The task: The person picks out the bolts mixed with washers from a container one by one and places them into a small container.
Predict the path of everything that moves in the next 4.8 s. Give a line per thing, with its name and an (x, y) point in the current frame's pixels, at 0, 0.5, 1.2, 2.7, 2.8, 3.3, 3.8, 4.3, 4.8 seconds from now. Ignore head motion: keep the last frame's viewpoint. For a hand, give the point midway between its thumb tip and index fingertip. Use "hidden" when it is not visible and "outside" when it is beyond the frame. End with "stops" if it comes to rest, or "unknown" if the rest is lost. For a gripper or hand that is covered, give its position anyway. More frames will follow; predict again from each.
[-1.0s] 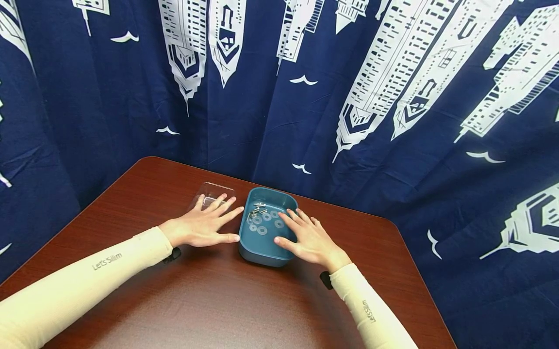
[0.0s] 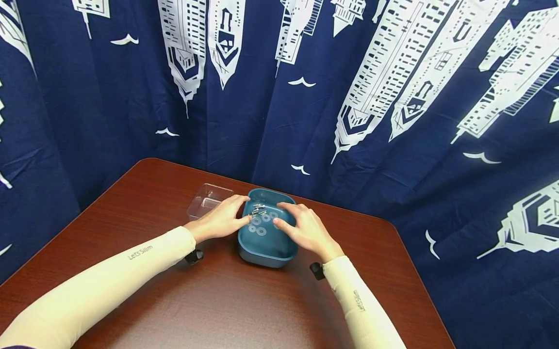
right hand: (281, 212) (278, 207) (274, 198) (269, 191) (269, 192) (269, 200) (270, 206) (271, 210) (270, 212)

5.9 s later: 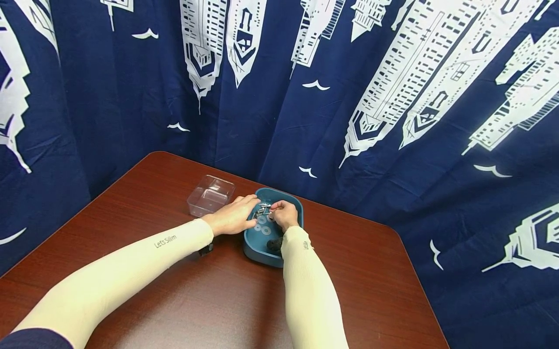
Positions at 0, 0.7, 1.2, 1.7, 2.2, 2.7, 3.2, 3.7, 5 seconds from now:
small thin metal bolt: hidden hidden (268, 209) (269, 208) (271, 205) (272, 199) (267, 192) (260, 188) (242, 184)
left hand: (265, 211) (264, 211) (265, 211) (265, 211) (266, 212) (267, 212) (263, 207) (251, 198) (213, 189)
right hand: (276, 212) (276, 211) (277, 210) (278, 208) (281, 203) (282, 197) (278, 189) (269, 184) (253, 181)

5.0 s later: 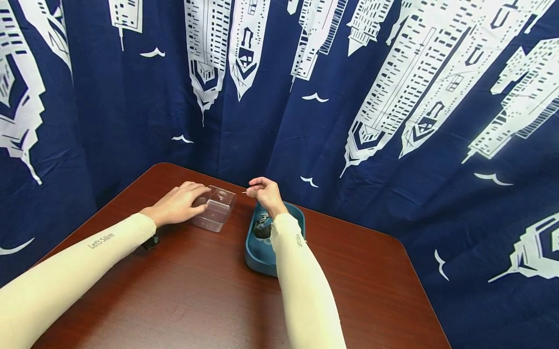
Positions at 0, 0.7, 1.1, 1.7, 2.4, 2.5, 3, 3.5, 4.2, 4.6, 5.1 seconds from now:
small thin metal bolt: (244, 193) (235, 191) (233, 191) (225, 194) (222, 196) (222, 196) (218, 196) (216, 221) (216, 221) (216, 221) hidden
left hand: (215, 198) (213, 200) (214, 200) (215, 201) (216, 203) (216, 203) (216, 203) (215, 203) (216, 202) (219, 201) (236, 204)
right hand: (254, 190) (245, 188) (243, 189) (235, 191) (232, 193) (232, 193) (228, 192) (228, 191) (239, 191) (246, 190) (257, 192)

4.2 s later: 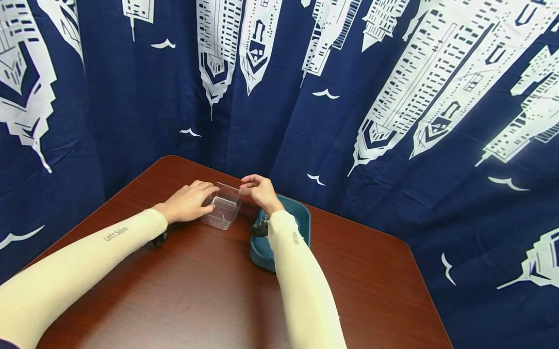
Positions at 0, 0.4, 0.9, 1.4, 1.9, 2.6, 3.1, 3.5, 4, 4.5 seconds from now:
left hand: (222, 198) (226, 197) (243, 200) (256, 203) (268, 210) (273, 215) stops
right hand: (246, 187) (253, 186) (264, 189) (274, 193) (282, 198) (285, 206) (282, 210) (281, 213) (279, 215) (275, 217)

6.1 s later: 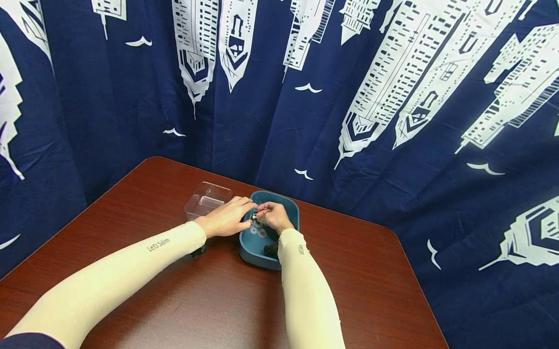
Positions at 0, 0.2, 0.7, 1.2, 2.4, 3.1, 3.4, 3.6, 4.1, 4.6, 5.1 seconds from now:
small silver bolt: (255, 217) (255, 217) (259, 215) (261, 209) (260, 198) (253, 193) (249, 191) (247, 191) (237, 190) (228, 189) (224, 190)
left hand: (260, 214) (260, 214) (260, 214) (261, 215) (255, 206) (241, 198) (230, 195) (225, 194) (213, 192) (207, 194) (206, 196)
right hand: (264, 214) (265, 214) (268, 212) (271, 207) (268, 194) (262, 190) (259, 188) (256, 187) (246, 186) (238, 186) (233, 186)

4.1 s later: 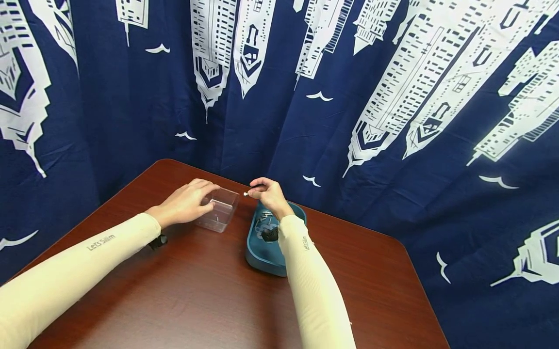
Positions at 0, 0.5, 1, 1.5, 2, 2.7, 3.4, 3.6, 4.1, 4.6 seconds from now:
small silver bolt: (246, 194) (238, 193) (234, 193) (231, 193) (228, 197) (226, 218) (226, 218) (226, 218) (226, 218) hidden
left hand: (223, 195) (217, 197) (216, 199) (216, 201) (217, 201) (217, 201) (217, 200) (221, 199) (234, 202) (246, 205)
right hand: (255, 191) (248, 190) (242, 190) (241, 190) (236, 189) (243, 189) (261, 195) (265, 196) (274, 200) (281, 205)

